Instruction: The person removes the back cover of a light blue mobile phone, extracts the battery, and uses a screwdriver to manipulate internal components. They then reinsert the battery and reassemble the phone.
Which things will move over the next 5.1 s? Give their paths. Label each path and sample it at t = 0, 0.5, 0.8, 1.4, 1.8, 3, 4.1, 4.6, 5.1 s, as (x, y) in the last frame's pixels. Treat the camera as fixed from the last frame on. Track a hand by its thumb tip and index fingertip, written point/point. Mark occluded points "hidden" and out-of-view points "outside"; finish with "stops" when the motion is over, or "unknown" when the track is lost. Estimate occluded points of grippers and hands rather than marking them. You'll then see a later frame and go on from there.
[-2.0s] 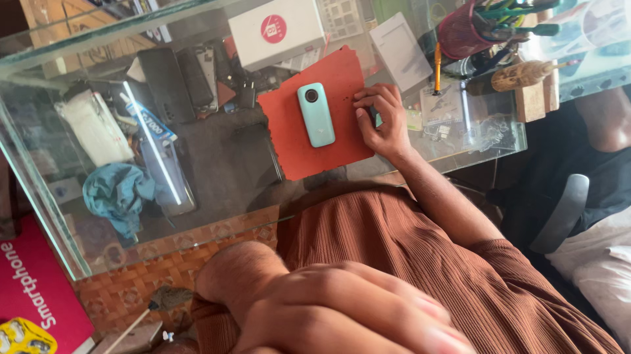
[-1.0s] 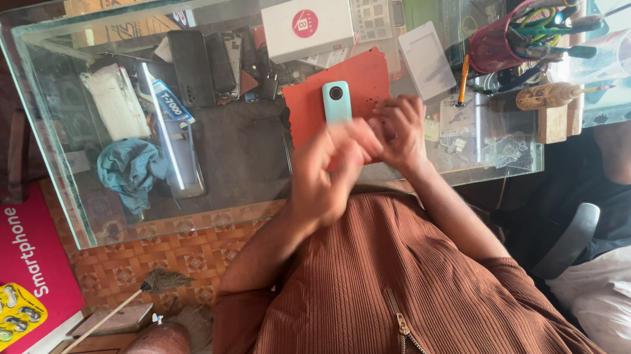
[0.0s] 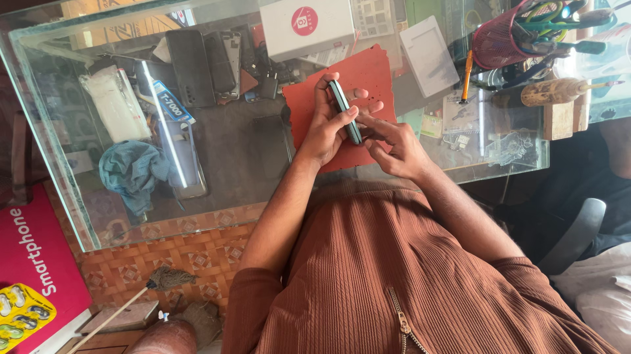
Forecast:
light blue phone back cover: (348, 110) (351, 110) (353, 113) (355, 113) (353, 116) (427, 70) stops
left hand: (354, 108)/(337, 73) (360, 113)/(340, 75) (363, 117)/(344, 79) (368, 124)/(347, 85) (362, 128)/(341, 96) (313, 101)/(349, 75) (322, 107)/(356, 84) (324, 106)/(357, 82) (327, 101)/(353, 80)
right hand: (372, 144)/(356, 110) (369, 136)/(362, 119) (373, 137)/(363, 114) (372, 142)/(363, 115) (373, 139)/(363, 110) (343, 157)/(354, 113) (347, 152)/(357, 114) (347, 154)/(359, 116) (372, 138)/(374, 131)

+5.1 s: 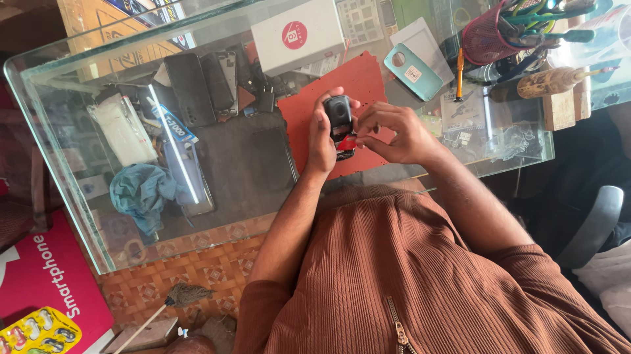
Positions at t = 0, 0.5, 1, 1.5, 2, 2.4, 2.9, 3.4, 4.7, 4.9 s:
small mobile phone with black body: (340, 126) (338, 118) (343, 128) (342, 124) (356, 121) (349, 127) (357, 123) stops
red phone battery: (346, 143) (425, 72) (413, 76) stops
small orange screwdriver: (459, 72) (459, 72) (459, 72) (436, 94) (398, 131) (347, 117) (342, 121) (337, 125) stops
left hand: (315, 112)/(341, 89) (333, 126)/(312, 92) (341, 146)/(323, 119) (333, 143)/(319, 114) (347, 143)/(316, 104) (346, 144)/(302, 104) (337, 145)/(322, 120) (341, 143)/(304, 113) stops
right hand: (363, 144)/(364, 138) (435, 73)/(438, 75) (453, 91)/(465, 85) (448, 96)/(458, 93) (394, 138)/(406, 130) (343, 124)/(362, 110) (331, 145)/(329, 142) (323, 127)/(327, 115) (323, 124)/(329, 112) (335, 132)/(333, 120)

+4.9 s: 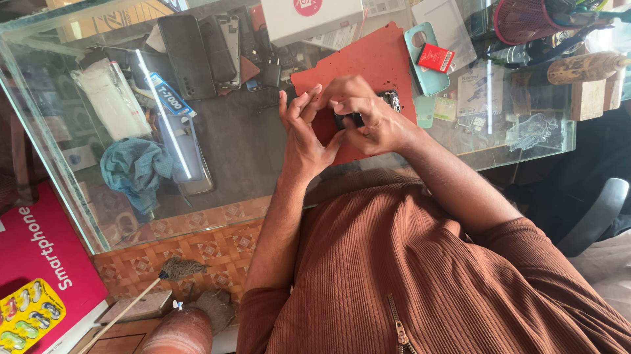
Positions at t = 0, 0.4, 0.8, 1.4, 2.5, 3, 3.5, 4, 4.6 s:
small orange screwdriver: (348, 115) (340, 106) (341, 101) (399, 93) (378, 117) (358, 128) (339, 137) hidden hidden
left hand: (348, 128)/(312, 97) (347, 129)/(314, 99) (349, 129)/(312, 96) (342, 114)/(335, 110) (331, 108)/(323, 104) (333, 117)/(345, 105) (333, 118)/(346, 104) (333, 117)/(346, 106) (332, 118)/(337, 113)
right hand: (344, 118)/(345, 106) (332, 114)/(341, 90) (339, 106)/(345, 85) (390, 103)/(415, 80) (374, 126)/(398, 103) (351, 143)/(361, 144) (345, 147)/(344, 145) (346, 137)/(348, 127) (347, 138)/(342, 125)

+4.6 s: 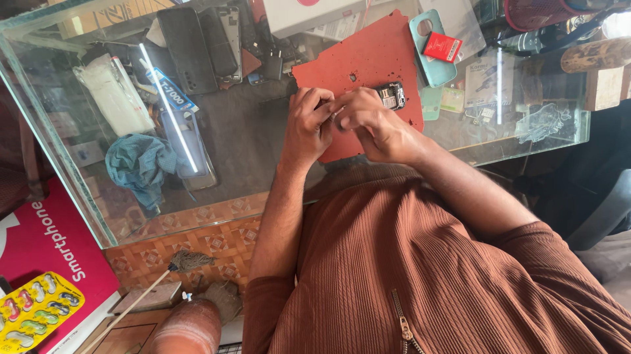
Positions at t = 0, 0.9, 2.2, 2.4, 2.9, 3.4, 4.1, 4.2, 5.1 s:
small mobile phone with black body: (375, 99) (372, 100) (370, 100) (370, 100) (370, 100) (370, 100) (370, 100) (370, 100) (363, 106)
small orange screwdriver: hidden (320, 156) (320, 156) (320, 156) (320, 156) (333, 158) (350, 161) (353, 159) (377, 81)
left hand: (332, 111)/(336, 106) (334, 101)/(338, 91) (366, 133)/(364, 130) (364, 127)/(361, 117) (417, 103)/(411, 102) (412, 86)/(409, 78) (346, 138)/(353, 133) (351, 132)/(358, 127) (364, 126)/(352, 93)
right hand: (347, 132)/(341, 119) (349, 132)/(347, 120) (406, 120)/(407, 113) (411, 116)/(414, 112) (471, 94)/(477, 99) (466, 96)/(472, 98) (371, 166)/(346, 141) (373, 162)/(350, 141) (374, 89)/(392, 67)

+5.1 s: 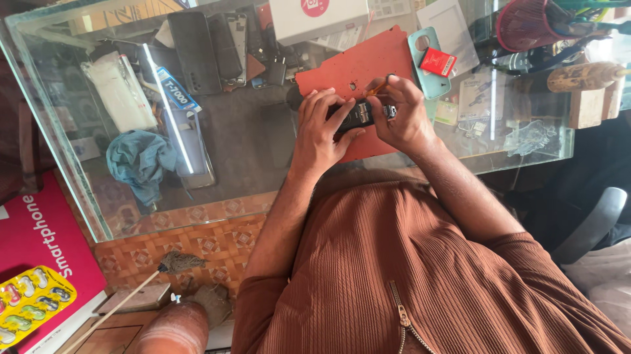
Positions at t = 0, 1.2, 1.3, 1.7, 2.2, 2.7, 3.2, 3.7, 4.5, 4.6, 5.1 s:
small orange screwdriver: (376, 90) (362, 99) (368, 95) (365, 94) (372, 91) (401, 83) (469, 64) (421, 98) (368, 131) (368, 124) (372, 147)
right hand: (373, 98)/(391, 77) (368, 107)/(369, 94) (361, 103)/(373, 83) (364, 104)/(369, 82) (361, 100)/(378, 78) (392, 94)/(426, 64) (455, 69)/(463, 66) (418, 102)/(441, 80) (360, 133)/(376, 131) (362, 127)/(374, 125) (370, 145)/(363, 129)

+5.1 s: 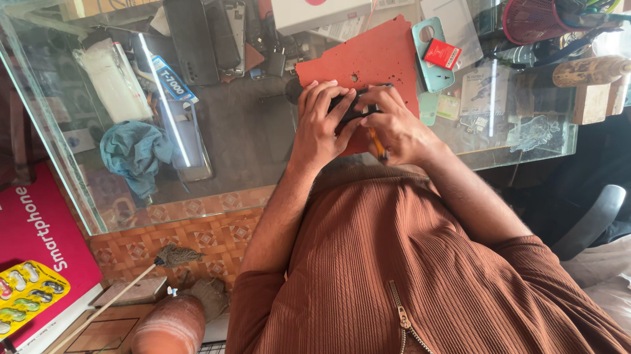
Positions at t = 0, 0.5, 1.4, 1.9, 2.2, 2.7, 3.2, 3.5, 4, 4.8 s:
small orange screwdriver: (376, 141) (381, 134) (391, 121) (391, 106) (382, 111) (376, 109) (373, 112) (375, 106) (460, 72) (430, 92)
right hand: (373, 139)/(367, 122) (364, 149)/(352, 139) (387, 128)/(389, 121) (383, 114)/(410, 102) (380, 117)/(398, 107) (373, 120)/(379, 109) (368, 119)/(380, 106) (373, 112)/(387, 98) (444, 77)/(485, 53) (421, 98)/(456, 71)

